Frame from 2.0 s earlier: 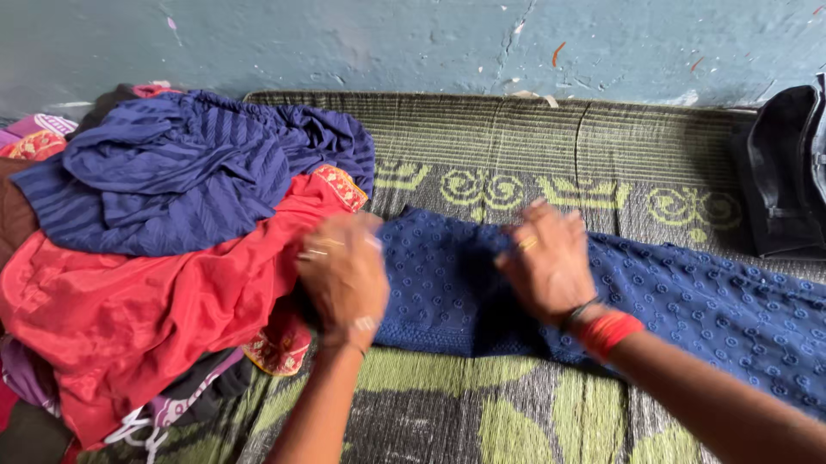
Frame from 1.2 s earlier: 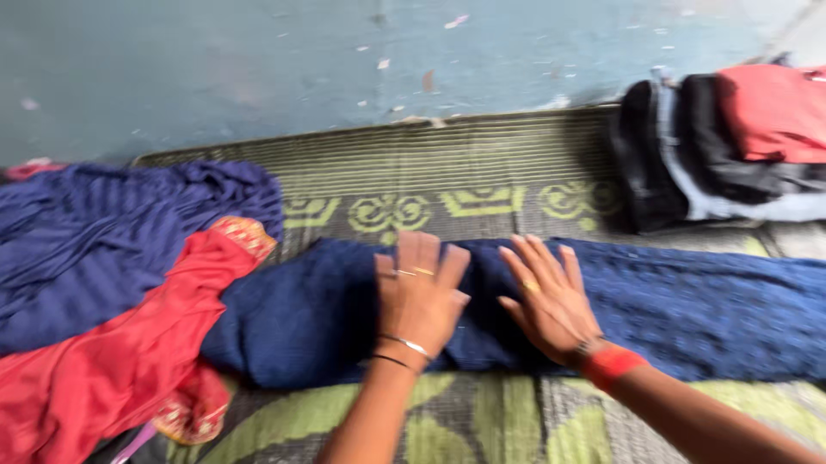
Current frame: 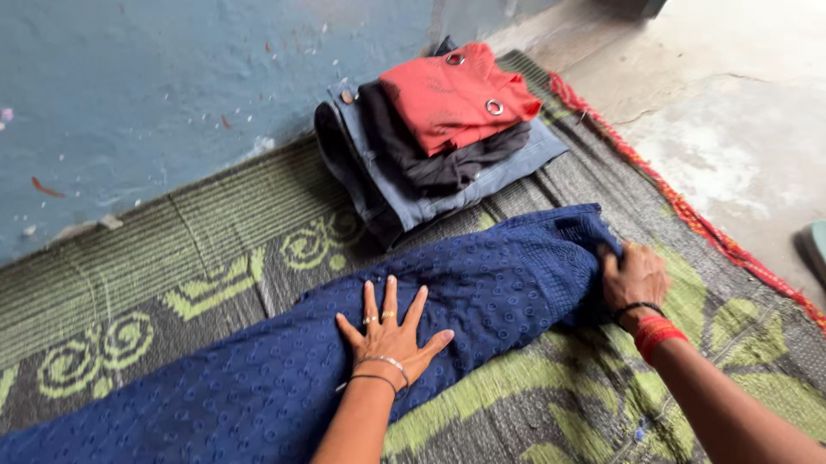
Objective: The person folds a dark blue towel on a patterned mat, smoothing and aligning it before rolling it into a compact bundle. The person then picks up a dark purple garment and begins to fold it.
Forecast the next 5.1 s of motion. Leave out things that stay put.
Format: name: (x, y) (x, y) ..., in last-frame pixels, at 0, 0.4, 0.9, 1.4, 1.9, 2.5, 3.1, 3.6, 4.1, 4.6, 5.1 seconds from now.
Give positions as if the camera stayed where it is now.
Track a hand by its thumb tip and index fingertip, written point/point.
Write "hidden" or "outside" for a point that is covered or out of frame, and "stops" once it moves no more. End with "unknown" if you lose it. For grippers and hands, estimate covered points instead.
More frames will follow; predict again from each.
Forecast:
dark blue embroidered cloth: (284, 380) (274, 377) (291, 365) (309, 361) (290, 365) (371, 355) (327, 393) (378, 369) (419, 313) (417, 291) (415, 318)
left hand: (451, 333)/(422, 287) (448, 329)/(422, 284) (512, 317)/(511, 271) (526, 328)/(530, 284) (476, 338)/(453, 280) outside/(170, 440) outside (214, 399)/(175, 383) (186, 415)/(142, 422) (160, 393)/(163, 406) (307, 366)/(291, 375)
right hand: (599, 249)/(627, 253) (575, 209)/(604, 207) (602, 267)/(592, 313) (597, 219)/(595, 226) (521, 256)/(544, 224) (229, 456)/(217, 388) outside/(174, 419) (313, 296)/(301, 302) (365, 302)/(392, 285) (399, 296)/(403, 287) (352, 328)/(372, 300)

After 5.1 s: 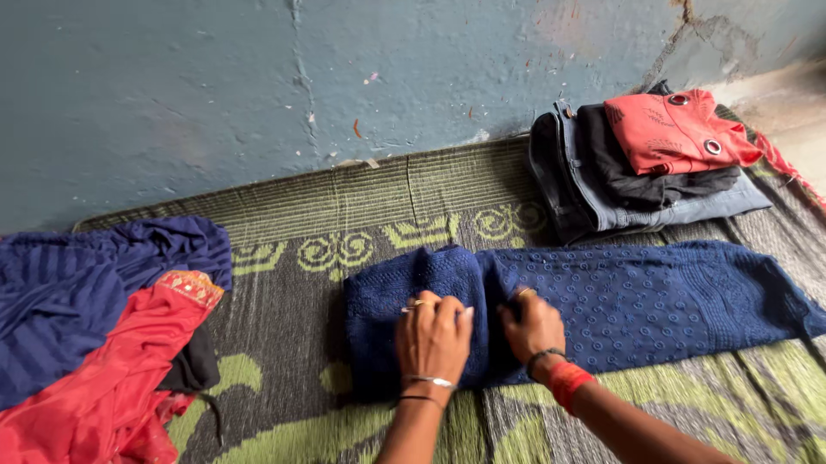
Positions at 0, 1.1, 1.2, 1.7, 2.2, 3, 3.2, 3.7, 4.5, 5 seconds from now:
dark blue embroidered cloth: (561, 309) (552, 317) (547, 315) (536, 311) (554, 313) (531, 326) (525, 322) (460, 314) (461, 322) (449, 320)
left hand: (471, 312)/(457, 315) (428, 302)/(422, 271) (418, 292)/(418, 261) (420, 277)/(401, 245) (460, 338)/(415, 270) (565, 363)/(540, 311) (545, 299)/(517, 282) (307, 281)/(372, 282) (381, 254)/(379, 266) (346, 260)/(338, 271)
right hand: (499, 303)/(519, 287) (543, 274)/(552, 276) (553, 273)/(561, 275) (523, 257)/(522, 253) (518, 316)/(545, 278) (724, 290)/(741, 327) (682, 277)/(719, 286) (417, 348)/(423, 307) (476, 292)/(478, 276) (525, 273)/(540, 261)

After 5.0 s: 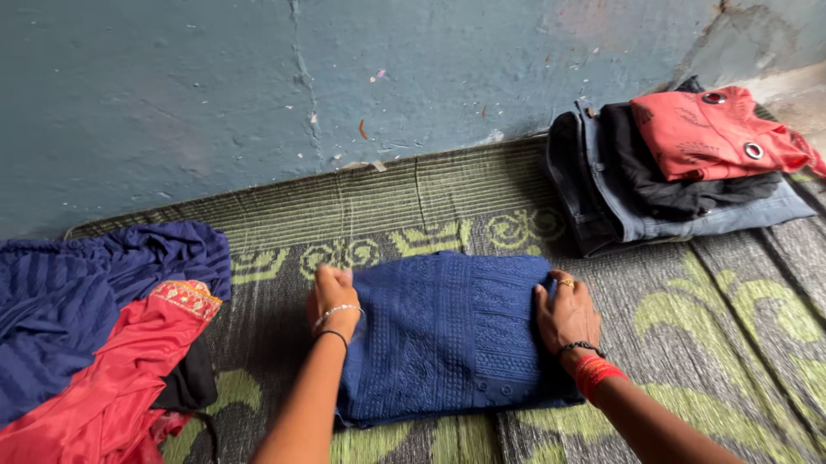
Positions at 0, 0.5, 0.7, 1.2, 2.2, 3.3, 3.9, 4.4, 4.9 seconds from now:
left hand: (349, 269)/(341, 279) (340, 300)/(325, 321) (344, 317)/(334, 319) (364, 320)/(344, 334) (360, 335)/(348, 349) (391, 385)/(374, 387) (394, 328)/(381, 291) (336, 362)/(292, 349) (360, 315)/(336, 332)
right hand: (541, 286)/(557, 273) (542, 290)/(565, 276) (545, 290)/(567, 279) (548, 298)/(545, 305) (512, 318)/(512, 305) (509, 365)/(519, 343) (479, 307)/(503, 257) (467, 336)/(478, 285) (462, 334)/(475, 284)

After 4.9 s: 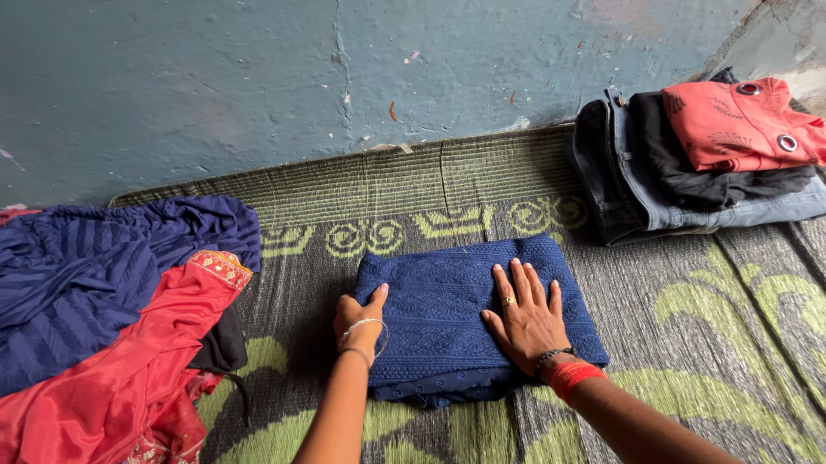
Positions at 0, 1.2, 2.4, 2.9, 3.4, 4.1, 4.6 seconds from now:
dark blue embroidered cloth: (475, 320) (474, 313) (678, 140) (704, 120) stops
left hand: (386, 291)/(362, 307) (409, 315)/(395, 320) (616, 153)/(575, 144) (664, 123)/(631, 77) (679, 175)/(666, 128) (601, 149)/(572, 91) (353, 232)/(306, 187)
right hand: (486, 311)/(500, 265) (544, 297)/(542, 288) (797, 157)/(796, 135) (762, 94)/(807, 66) (702, 132)/(731, 103) (653, 116)/(711, 72) (404, 207)/(409, 186)

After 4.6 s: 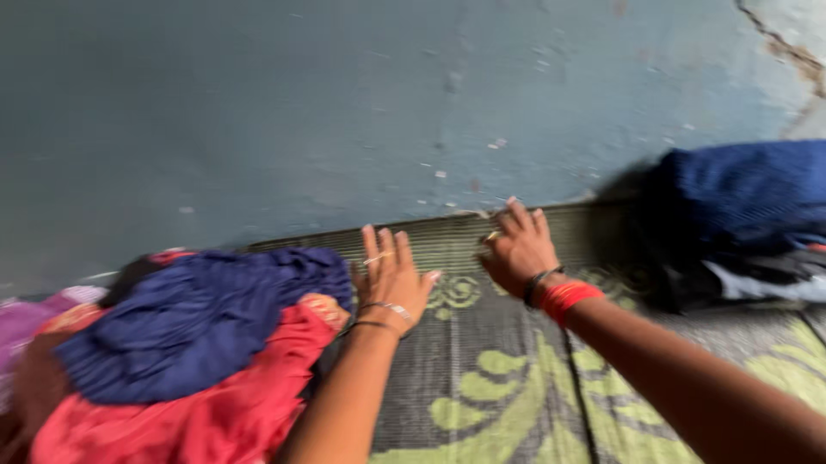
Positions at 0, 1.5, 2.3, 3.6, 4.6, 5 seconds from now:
dark purple striped garment: (200, 320) (347, 238) (450, 313) (467, 399) (462, 382) (452, 373)
left hand: (437, 275)/(399, 234) (355, 294)/(321, 241) (451, 256)/(455, 237) (387, 371)/(386, 351) (409, 285)/(412, 293) (406, 255)/(419, 272)
right hand: (478, 256)/(482, 238) (384, 213)/(380, 208) (468, 301)/(479, 261) (502, 349)/(496, 319) (428, 323)/(434, 307) (409, 295)/(409, 279)

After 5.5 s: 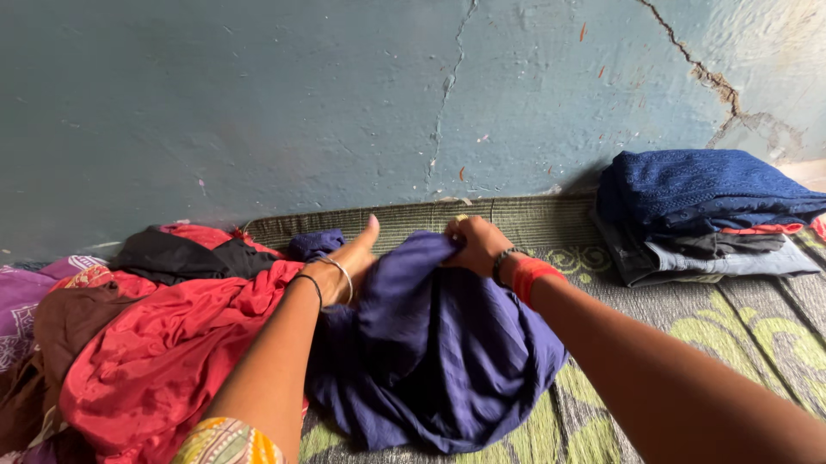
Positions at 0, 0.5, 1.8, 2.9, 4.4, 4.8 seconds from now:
dark purple striped garment: (432, 342) (412, 336) (397, 322) (404, 324) (425, 281) (434, 288)
left hand: (378, 216)/(402, 268) (392, 209)/(392, 227) (290, 221)/(288, 230) (333, 242)/(296, 229) (321, 205)/(320, 189) (342, 219)/(344, 207)
right hand: (439, 264)/(449, 244) (442, 315)/(435, 266) (475, 273)/(487, 254) (462, 268)/(471, 257) (566, 230)/(564, 210) (592, 221)/(580, 198)

